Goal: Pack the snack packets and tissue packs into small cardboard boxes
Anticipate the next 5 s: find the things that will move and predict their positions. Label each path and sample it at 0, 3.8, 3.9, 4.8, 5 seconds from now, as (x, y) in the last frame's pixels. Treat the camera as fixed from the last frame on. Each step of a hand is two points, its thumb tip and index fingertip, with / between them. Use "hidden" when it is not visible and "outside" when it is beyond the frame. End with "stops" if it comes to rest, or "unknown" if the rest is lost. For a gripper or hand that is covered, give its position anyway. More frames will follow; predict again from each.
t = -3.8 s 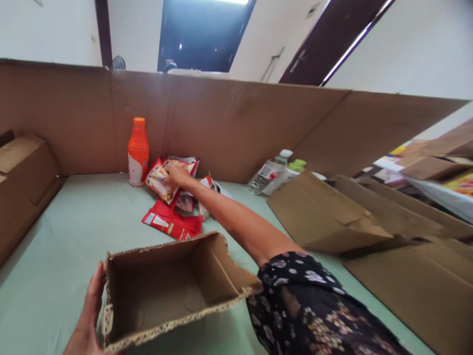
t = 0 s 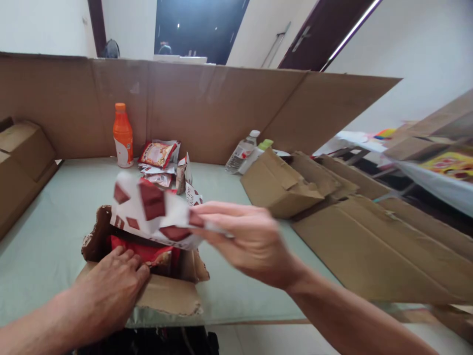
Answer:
small cardboard box with torn edges: (144, 264) hidden (147, 251) (139, 261) (139, 258)
white Super Meal pouch: (154, 212) (140, 244) stops
white Super Meal pouch: (193, 195) (255, 150) (286, 129) (134, 233) (136, 235)
right hand: (194, 226)/(184, 232) (259, 156)/(261, 158) (273, 152)/(275, 154) (148, 239)/(132, 238) (145, 240)/(135, 243)

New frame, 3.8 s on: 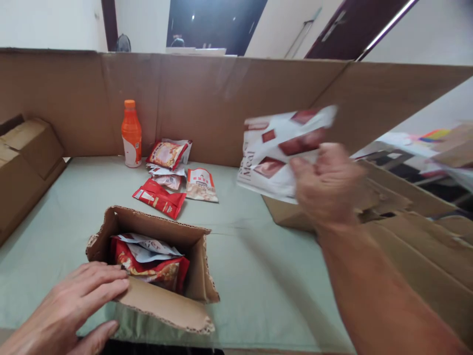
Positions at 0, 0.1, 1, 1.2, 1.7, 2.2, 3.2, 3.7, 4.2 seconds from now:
small cardboard box with torn edges: hidden (153, 265) (143, 277) (143, 274) (147, 263) (149, 257) (156, 260) (148, 264) (75, 253)
white Super Meal pouch: (281, 153) (333, 130) (140, 238) (142, 241) (136, 241) (156, 242) hidden hidden hidden
right hand: (287, 160)/(289, 163) (314, 159)/(316, 161) (153, 248)/(137, 244) (151, 249)/(140, 250) (147, 250)/(130, 237) (185, 276)/(167, 254) (189, 293)/(168, 264) (188, 281)/(164, 259) (117, 245)/(95, 230)

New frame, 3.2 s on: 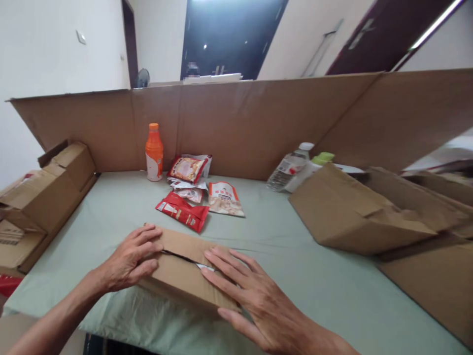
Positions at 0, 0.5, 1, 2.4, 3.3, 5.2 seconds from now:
small cardboard box with torn edges: (186, 268) (170, 275) (106, 251) (105, 247) (105, 239) (103, 172)
small cardboard box with taped flap: (355, 212) (355, 212) (355, 212) (355, 212) (355, 212) (348, 249)
left hand: (155, 262)/(164, 251) (146, 299)/(160, 258) (93, 278)/(95, 252) (96, 277)/(97, 249) (96, 258)/(95, 242) (150, 261)/(154, 232)
right hand: (222, 307)/(198, 273) (221, 295)/(194, 268) (147, 251)/(127, 235) (134, 260)/(137, 238) (136, 225)/(123, 219) (366, 268)/(360, 277)

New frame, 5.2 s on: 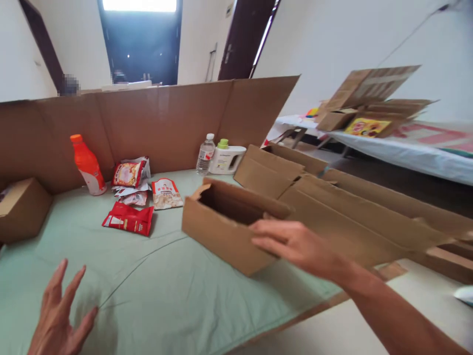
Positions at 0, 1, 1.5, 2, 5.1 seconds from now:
small cardboard box with taped flap: (233, 225) (122, 292) hidden hidden hidden
flat red snack packet: (129, 219) (129, 219) (146, 225) (178, 247) hidden
left hand: (92, 304)/(87, 270) outside unknown
right hand: (249, 233)/(249, 240) (158, 217)/(161, 214) (162, 226)/(162, 220) (176, 249)/(178, 246) (130, 201)/(131, 194)

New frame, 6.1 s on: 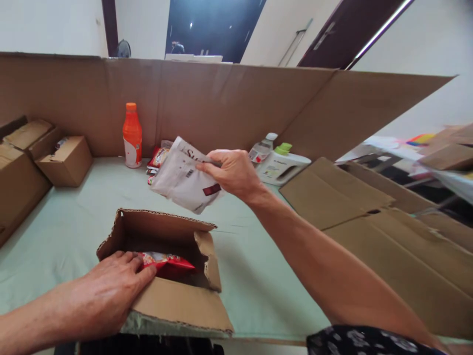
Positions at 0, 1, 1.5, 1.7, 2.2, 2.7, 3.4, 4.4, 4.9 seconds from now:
small cardboard box with taped flap: (169, 268) (165, 262) (164, 261) (163, 260) (162, 259) (167, 263) (161, 247) (94, 250) (12, 200)
flat red snack packet: (166, 262) (149, 261) (157, 261) (160, 261) (169, 260) (161, 267) (161, 267) hidden hidden
white Super Meal pouch: (186, 176) (149, 246) (153, 247) (153, 247) (153, 247) (153, 247) (153, 247) hidden hidden
pink snack packet: (161, 179) (161, 179) (161, 179) (160, 176) (207, 172) (143, 240) (156, 239) hidden hidden
left hand: (117, 297)/(155, 270) (119, 293)/(153, 260) unknown
right hand: (193, 162)/(205, 173) (162, 253)/(156, 256) (171, 187)/(161, 173) (156, 185)/(156, 176) (219, 188)/(213, 188) (166, 245)/(159, 240) (209, 257)/(191, 256) (142, 241)/(121, 228) (74, 230)/(70, 215)

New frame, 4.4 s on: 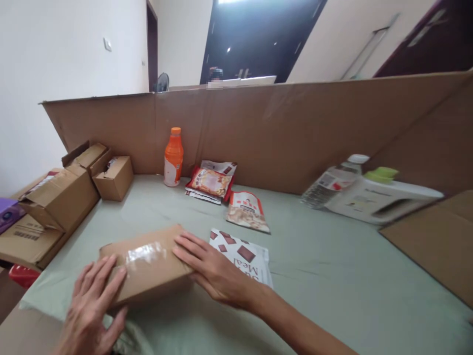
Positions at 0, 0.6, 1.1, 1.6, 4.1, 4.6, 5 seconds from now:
small cardboard box with taped flap: (146, 266) (85, 204) (95, 207) (105, 211) stops
long brown cardboard box: outside outside outside hidden outside (229, 287) (210, 271)
red walnut snack packet: (210, 182) (210, 182) (210, 182) (210, 182) (233, 212) (233, 198) (203, 254)
left hand: (116, 297)/(127, 267) (92, 229)/(84, 210) unknown
right hand: (190, 267)/(169, 248) (120, 239)/(117, 224) outside outside (411, 331)/(310, 233) (280, 233)/(274, 210) (244, 269)/(236, 264)

